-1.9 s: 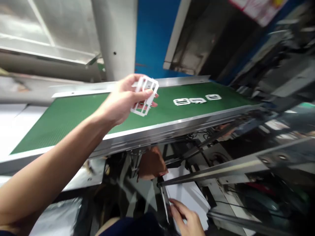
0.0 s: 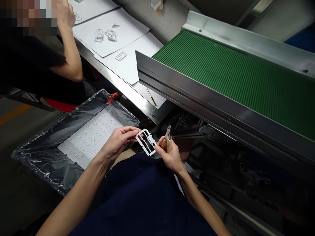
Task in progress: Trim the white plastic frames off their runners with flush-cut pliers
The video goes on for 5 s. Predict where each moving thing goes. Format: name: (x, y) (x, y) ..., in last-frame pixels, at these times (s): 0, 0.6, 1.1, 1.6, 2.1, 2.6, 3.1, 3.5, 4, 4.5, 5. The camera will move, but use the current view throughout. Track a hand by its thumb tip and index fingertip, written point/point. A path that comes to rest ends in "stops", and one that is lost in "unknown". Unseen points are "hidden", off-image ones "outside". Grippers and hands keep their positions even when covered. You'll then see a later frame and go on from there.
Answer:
white plastic frame: (147, 142) (146, 151) (147, 167) (150, 168) (153, 168) (152, 164) (151, 158) (151, 161) (150, 161) (152, 160) (157, 156)
flush-cut pliers with tan handles: (167, 138) (162, 143) (164, 157) (169, 155) (172, 155) (179, 148) (184, 150) (183, 153) (182, 153) (177, 137) (195, 137)
left hand: (140, 131)/(142, 132) (142, 140)/(140, 143) (148, 155)/(148, 158) (154, 155)/(151, 159) (155, 156)/(152, 159) (158, 154)/(158, 154) (153, 136)/(167, 150) (157, 138)/(169, 153) (157, 140)/(167, 157) (156, 135)/(169, 152) (161, 135)/(174, 149)
right hand: (156, 146)/(159, 144) (154, 153)/(156, 150) (167, 165)/(162, 156) (176, 162)/(172, 156) (180, 162)/(177, 158) (180, 156)/(184, 159) (179, 159)/(178, 149) (178, 160)/(176, 152) (177, 161)/(176, 158) (163, 147)/(164, 145) (179, 143)/(179, 143)

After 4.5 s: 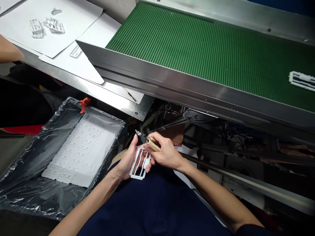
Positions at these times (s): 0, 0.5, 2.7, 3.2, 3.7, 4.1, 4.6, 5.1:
white plastic frame: (140, 163) (144, 157) hidden hidden (147, 149) (142, 164) (133, 163) (128, 151)
white plastic frame: (302, 81) (302, 81) (302, 81) (298, 74) (314, 52) (163, 146) (150, 150) (149, 150)
flush-cut pliers with tan handles: (148, 141) (169, 133) outside outside outside (179, 129) (171, 133) (161, 135)
left hand: (138, 137)/(156, 149) (144, 134)/(161, 144) unknown
right hand: (148, 147)/(148, 144) (164, 137)/(165, 137) unknown

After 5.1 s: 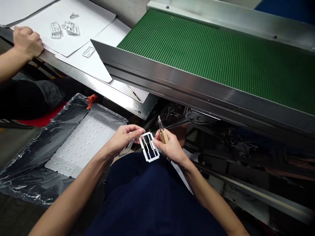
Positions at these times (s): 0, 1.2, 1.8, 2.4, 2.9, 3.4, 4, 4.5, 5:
white plastic frame: (129, 144) (126, 151) (131, 150) (134, 152) (135, 155) stops
white plastic frame: (149, 147) (136, 170) (137, 171) (137, 173) (140, 164) (139, 156) stops
flush-cut pliers with tan handles: (162, 132) (155, 153) (156, 154) (155, 155) (166, 146) (158, 134) (165, 149) (165, 150) (169, 139)
left hand: (146, 130)/(146, 134) (139, 152)/(136, 157) (142, 153)/(138, 159) (145, 155)/(140, 160) (145, 156)/(150, 150) (139, 140)/(149, 142) (142, 139)/(151, 143) (142, 141)/(151, 145) (141, 138)/(151, 142)
right hand: (155, 141)/(157, 138) (153, 158)/(150, 153) (167, 157)/(166, 156) (166, 157)/(168, 158) (164, 152)/(168, 155) (154, 139)/(155, 137) (168, 151)/(165, 146) (169, 151)/(167, 149) (165, 145)/(168, 148)

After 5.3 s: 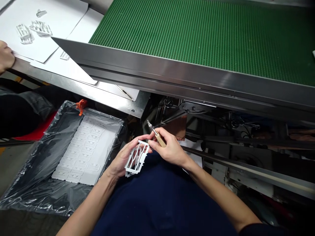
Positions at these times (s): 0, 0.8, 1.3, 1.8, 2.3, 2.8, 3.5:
white plastic frame: (133, 162) (137, 160) (135, 151) (134, 140) (131, 154) (133, 155) (135, 154)
white plastic frame: (137, 157) (140, 155) (140, 140) (143, 136) (144, 141) (144, 142) (146, 138)
flush-cut pliers with tan handles: (157, 134) (160, 127) (157, 138) (153, 145) (152, 148) (154, 147) (154, 144)
left hand: (138, 140)/(147, 137) (141, 137)/(150, 135) (133, 128)/(140, 124) (143, 131)/(139, 122) (143, 132)/(143, 126) (145, 132)/(145, 128) (143, 130)/(144, 127)
right hand: (150, 142)/(151, 139) (155, 132)/(156, 131) (148, 147)/(150, 143) (151, 148)/(149, 143) (146, 154)/(146, 146) (146, 157)/(149, 147) (149, 147)/(151, 141)

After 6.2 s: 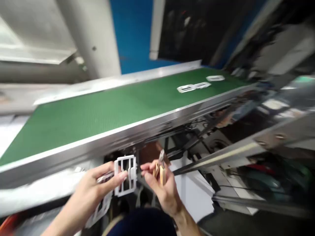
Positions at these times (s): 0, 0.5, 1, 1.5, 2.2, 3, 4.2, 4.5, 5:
white plastic frame: (100, 208) outside (63, 235) outside outside outside outside outside outside
white plastic frame: (104, 200) outside (64, 234) outside outside outside outside outside outside
white plastic frame: (125, 175) (93, 230) outside outside outside outside outside outside outside
flush-cut pliers with tan handles: (160, 168) (110, 200) (110, 204) (113, 221) (110, 229) (112, 215) (123, 211) stops
left hand: (127, 179)/(120, 179) (73, 222)/(80, 221) (83, 223)/(81, 232) outside outside (88, 230)/outside (89, 219)/(107, 213) (90, 220)/(109, 215) (92, 223)/(109, 220)
right hand: (146, 175)/(148, 171) (101, 215)/(105, 212) (103, 221)/(105, 218) (109, 235)/(107, 227) (120, 223)/(119, 221) (119, 214)/(125, 211) (124, 213)/(122, 205) (123, 213)/(123, 206) (124, 212)/(129, 212)

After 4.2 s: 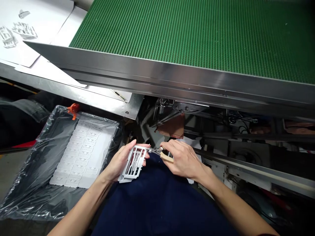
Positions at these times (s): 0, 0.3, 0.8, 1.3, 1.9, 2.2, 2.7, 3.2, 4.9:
white plastic frame: (135, 163) (135, 165) (134, 166) (135, 165) (134, 165) (134, 165) (134, 163) (134, 158) (121, 144)
flush-cut pliers with tan handles: (162, 154) (162, 154) (162, 156) (159, 154) (158, 153) (158, 152) (165, 139) (157, 131) (140, 140)
right hand: (164, 156)/(161, 148) (163, 155)/(162, 150) (164, 156)/(167, 157) (162, 156)/(160, 149) (160, 153)/(162, 151) (161, 151)/(164, 151) (162, 144)/(166, 145) (152, 135)/(153, 135) (130, 148)/(134, 147)

